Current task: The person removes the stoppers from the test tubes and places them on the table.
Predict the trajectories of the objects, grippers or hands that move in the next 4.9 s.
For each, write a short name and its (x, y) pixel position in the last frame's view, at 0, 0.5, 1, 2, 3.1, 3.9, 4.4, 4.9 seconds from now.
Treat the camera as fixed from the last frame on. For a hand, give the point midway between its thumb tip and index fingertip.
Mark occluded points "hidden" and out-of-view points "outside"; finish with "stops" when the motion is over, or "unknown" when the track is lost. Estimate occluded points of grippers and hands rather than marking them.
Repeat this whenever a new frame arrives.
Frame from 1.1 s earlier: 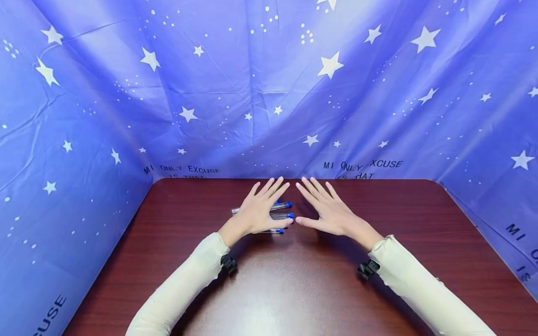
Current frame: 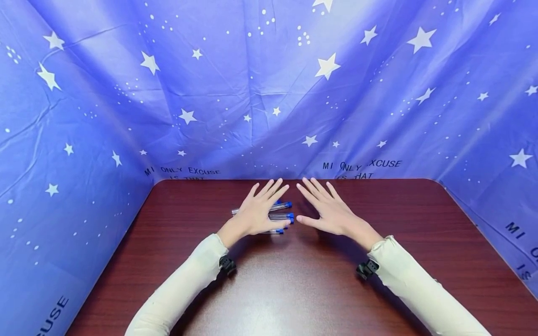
clear test tube: (257, 232) (257, 232) (257, 232) (257, 232) (256, 233) (264, 210) (267, 196) (269, 193)
blue stopper: (280, 231) (280, 231) (280, 231) (280, 231) (283, 233) (288, 209) (298, 196) (299, 194)
left hand: (296, 204) (290, 205) (282, 217) (271, 231) (270, 235) (280, 209) (287, 197) (288, 196)

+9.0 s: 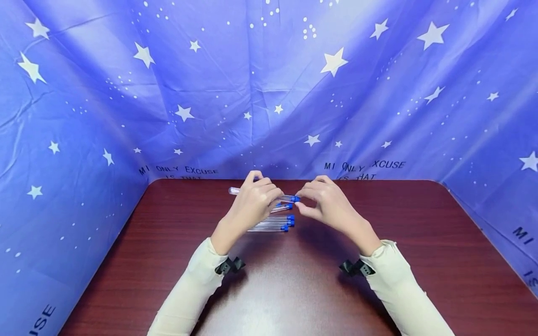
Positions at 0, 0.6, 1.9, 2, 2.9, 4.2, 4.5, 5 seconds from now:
clear test tube: (261, 195) (262, 194) (265, 196) (265, 197) (264, 199) (277, 234) (275, 243) (275, 251)
blue stopper: (296, 199) (297, 200) (299, 198) (299, 197) (310, 184) (323, 198) (323, 202) (326, 206)
left hand: (288, 197) (290, 198) (292, 197) (292, 198) (292, 198) (303, 234) (303, 242) (303, 249)
right hand: (304, 201) (305, 204) (308, 199) (308, 198) (320, 186) (333, 200) (334, 204) (337, 208)

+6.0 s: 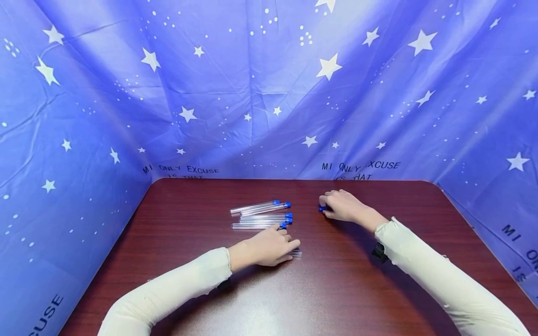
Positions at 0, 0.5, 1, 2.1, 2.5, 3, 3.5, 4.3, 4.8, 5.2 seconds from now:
left hand: (301, 252) (301, 254) (301, 255) (300, 253) (300, 250) (286, 222) (276, 220) (276, 227) (275, 230) (275, 232)
right hand: (333, 210) (333, 212) (334, 213) (332, 212) (331, 212) (316, 199) (296, 215) (292, 228) (294, 232) (295, 233)

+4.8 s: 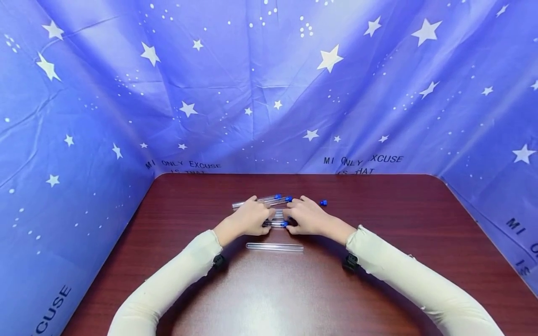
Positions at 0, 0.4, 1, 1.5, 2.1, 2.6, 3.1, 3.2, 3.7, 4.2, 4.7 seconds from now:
clear test tube with blue stopper: (261, 223) (262, 224) (264, 217) (265, 214) (264, 213) (267, 213) stops
left hand: (276, 224) (276, 226) (281, 220) (290, 216) (290, 215) (292, 215) (291, 214) (290, 214) (288, 212) (294, 212) (292, 216)
right hand: (296, 226) (296, 227) (297, 220) (301, 218) (301, 218) (302, 218) (303, 217) (304, 217) (302, 215) stops

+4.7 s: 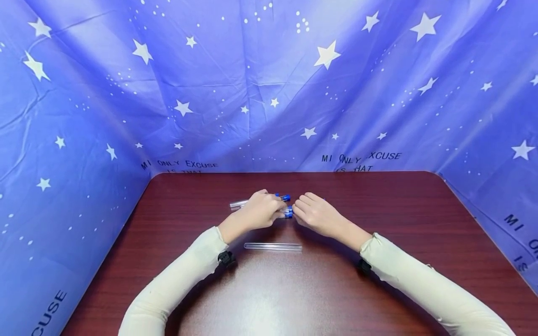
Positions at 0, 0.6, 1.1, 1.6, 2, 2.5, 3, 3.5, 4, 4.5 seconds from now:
left hand: (291, 215) (288, 214) (289, 214) (289, 208) (288, 205) (288, 204) (289, 205) stops

